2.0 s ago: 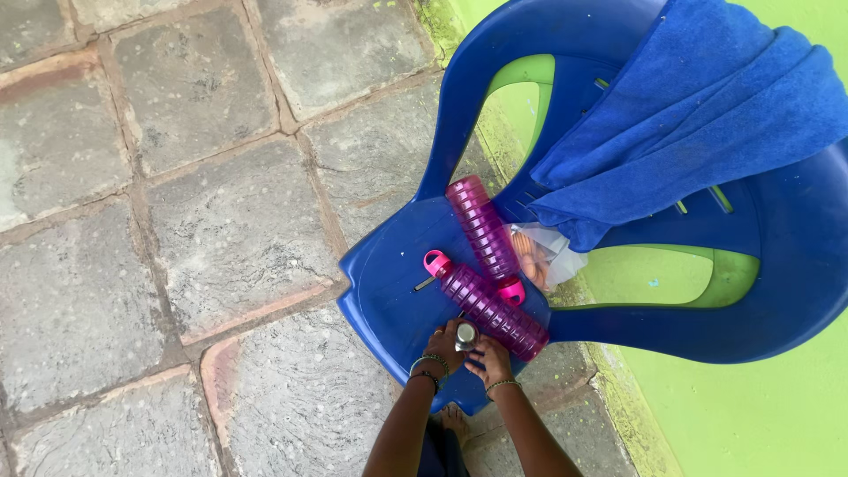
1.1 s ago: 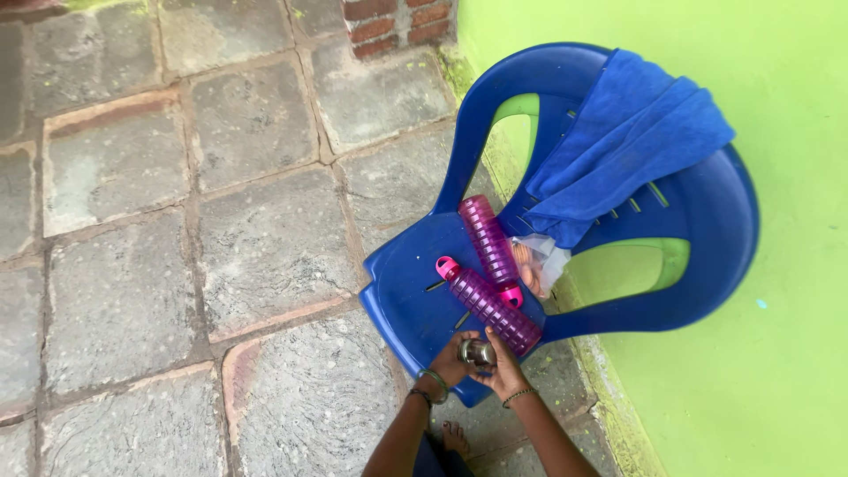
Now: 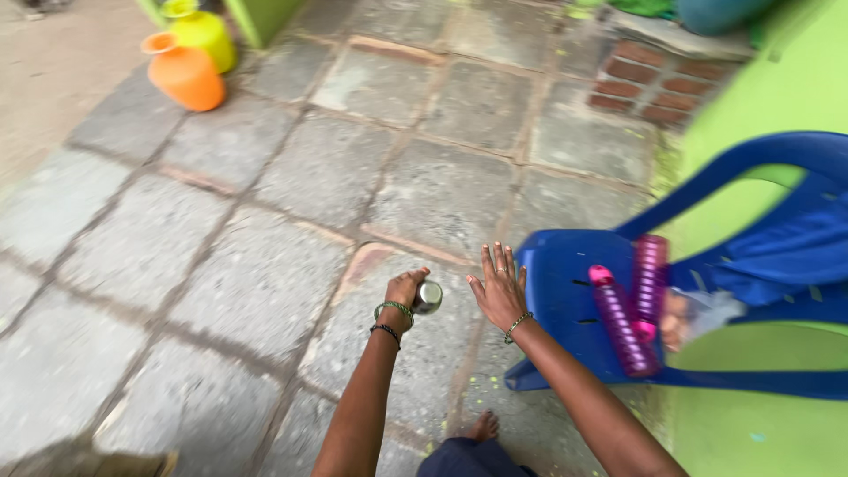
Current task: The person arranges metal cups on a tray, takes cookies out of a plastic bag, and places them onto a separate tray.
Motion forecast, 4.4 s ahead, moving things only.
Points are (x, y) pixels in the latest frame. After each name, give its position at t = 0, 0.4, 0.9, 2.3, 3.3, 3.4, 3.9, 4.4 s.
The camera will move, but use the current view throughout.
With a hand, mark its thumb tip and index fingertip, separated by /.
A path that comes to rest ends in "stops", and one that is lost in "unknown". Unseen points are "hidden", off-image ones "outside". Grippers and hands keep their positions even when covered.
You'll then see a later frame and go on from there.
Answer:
stack of steel cups: (427, 297) (345, 301) (231, 397) outside outside outside outside outside
left hand: (423, 272)/(428, 274) (321, 295)/(327, 287) (203, 407)/(213, 391) outside outside outside outside outside
right hand: (469, 278)/(485, 246) (377, 295)/(381, 256) (246, 396)/(225, 362) outside outside outside outside outside

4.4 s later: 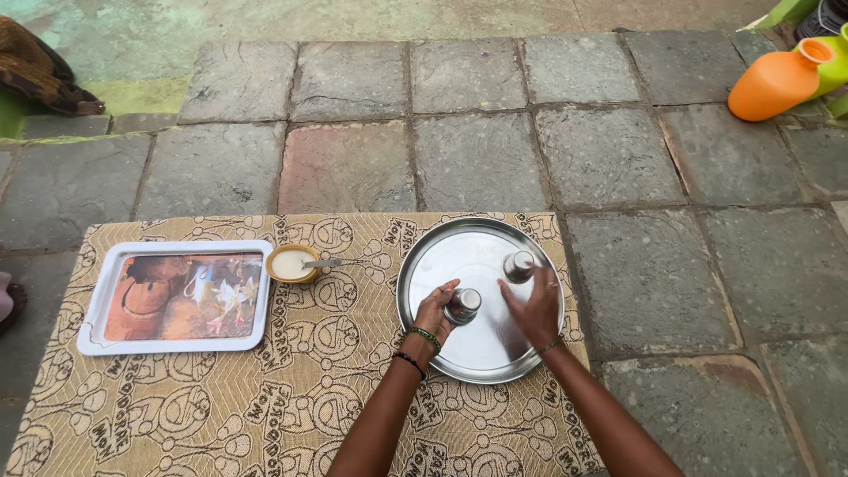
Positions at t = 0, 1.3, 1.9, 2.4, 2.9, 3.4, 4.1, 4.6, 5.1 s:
stack of steel cups: (462, 305) (452, 295) (435, 302) (452, 295) (451, 304) (425, 298) (435, 298) (445, 313) (448, 306)
small steel cup: hidden (490, 273) (440, 270) (433, 274) stops
small steel cup: hidden hidden hidden hidden (470, 289) (458, 315) (447, 329) stops
small steel cup: hidden hidden hidden hidden hidden hidden hidden (461, 306) (509, 325)
left hand: (450, 289)/(459, 283) (433, 289)/(444, 276) (414, 297)/(423, 282) (432, 295)/(435, 279) (441, 299)/(444, 281) (406, 299)/(406, 281) (414, 297)/(414, 280) (433, 302)/(435, 284) (430, 301)/(433, 284)
right hand: (500, 283)/(527, 262) (488, 281)/(499, 269) (441, 284)/(447, 259) (448, 314)/(454, 285) (470, 301)/(471, 282) (451, 330)/(460, 299) (445, 327)/(454, 288) (461, 311)/(462, 296) (502, 331)/(514, 308)

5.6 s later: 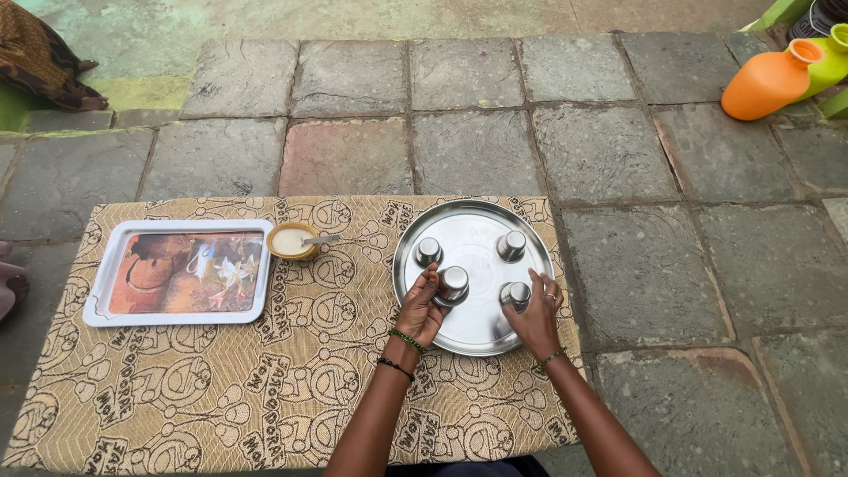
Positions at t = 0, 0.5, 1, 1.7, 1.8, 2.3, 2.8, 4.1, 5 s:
stack of steel cups: (450, 285) (460, 285) (440, 279) (446, 276) (446, 276) (454, 274) (444, 276) (447, 271) (436, 258)
small steel cup: hidden hidden (490, 259) (470, 242) stops
left hand: (434, 277)/(436, 266) (444, 277)/(445, 268) (425, 273)/(427, 258) (426, 269)/(428, 258) (427, 268)/(429, 259) (437, 266)/(439, 259) (428, 268)/(433, 256) (428, 263)/(433, 255) (425, 242)/(435, 240)
right hand: (507, 306)/(532, 272) (454, 301)/(471, 268) (486, 265)/(501, 250) (470, 256)/(483, 228) (479, 255)/(490, 228) (451, 295)/(460, 262) (476, 310)/(489, 283) (483, 269)/(480, 263) (493, 264)/(471, 258)

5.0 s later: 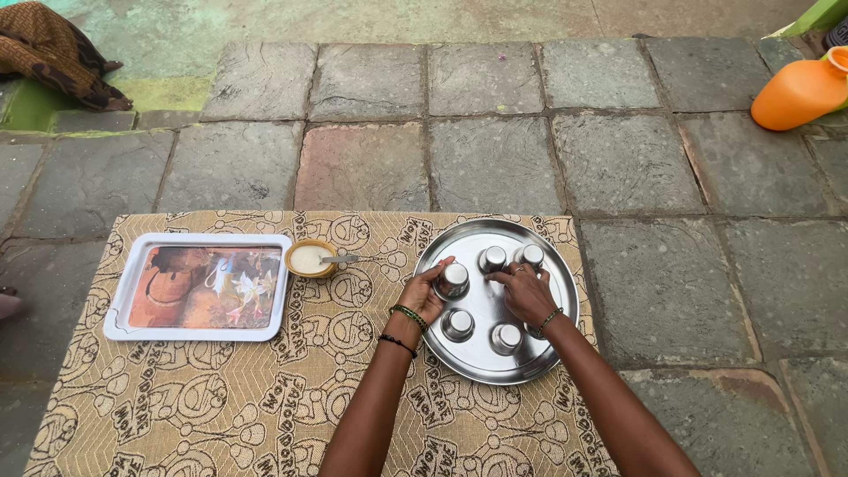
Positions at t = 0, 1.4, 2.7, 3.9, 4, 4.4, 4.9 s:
stack of steel cups: (452, 280) (448, 307) hidden hidden hidden hidden hidden
small steel cup: hidden hidden (509, 277) (519, 292) (519, 292) (519, 292) (513, 297)
left hand: (441, 263)/(451, 261) (446, 284)/(458, 280) (447, 279)/(459, 265) (465, 286)/(469, 282) (462, 291)/(465, 283) (472, 305)/(461, 287) (483, 365)/(460, 304)
right hand: (511, 288)/(488, 280) (508, 384)/(499, 321) (508, 284)/(520, 267) (482, 314)/(486, 287) (481, 315)/(487, 288) (516, 298)/(524, 269) (516, 311)/(518, 278)

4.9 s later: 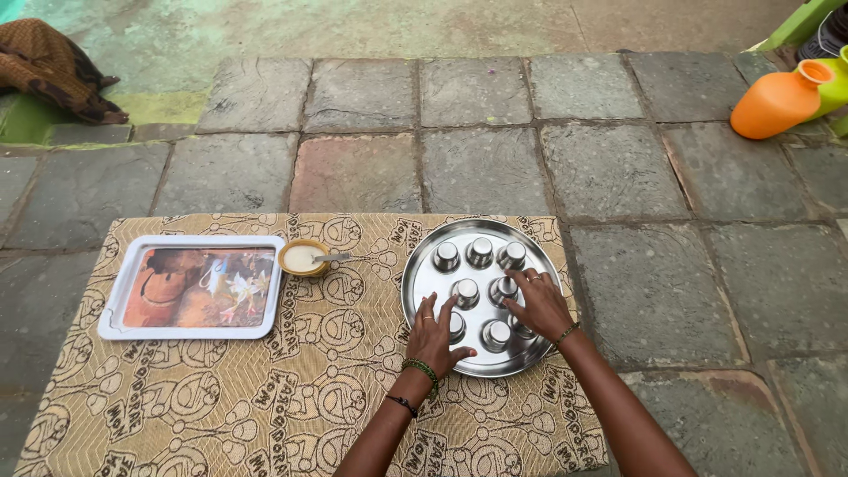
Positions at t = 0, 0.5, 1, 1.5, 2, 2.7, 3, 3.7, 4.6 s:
left hand: (475, 356)/(451, 297) (464, 340)/(450, 297) (473, 347)/(447, 298) (484, 305)/(472, 268) (473, 300)/(465, 269) (454, 266)/(449, 236) (458, 267)/(451, 235) (450, 267)/(450, 235) (466, 304)/(467, 275)
right hand: (506, 304)/(508, 272) (498, 350)/(491, 316) (488, 343)/(494, 300) (499, 303)/(503, 271) (501, 304)/(501, 269) (483, 262)/(480, 240) (505, 264)/(506, 235) (515, 264)/(515, 234) (510, 306)/(499, 278)

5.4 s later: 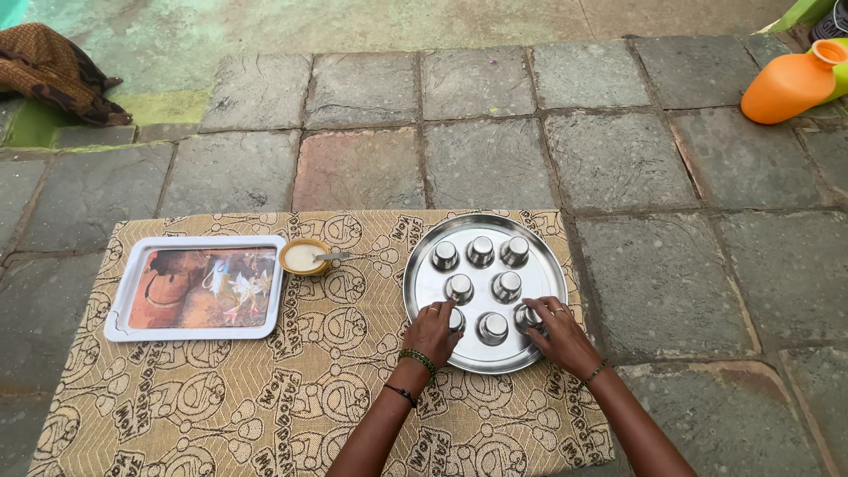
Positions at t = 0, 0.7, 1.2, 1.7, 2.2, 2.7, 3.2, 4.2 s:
left hand: (460, 336)/(450, 304) (462, 341)/(450, 299) (464, 338)/(454, 299) (479, 330)/(453, 288) (475, 289)/(459, 266) (473, 295)/(465, 274) (479, 281)/(458, 261) (598, 351)/(592, 302)
right hand: (527, 334)/(523, 304) (491, 348)/(487, 304) (495, 344)/(489, 309) (493, 320)/(500, 293) (503, 299)/(507, 267) (505, 298)/(508, 267) (493, 292)/(508, 254) (595, 358)/(636, 326)

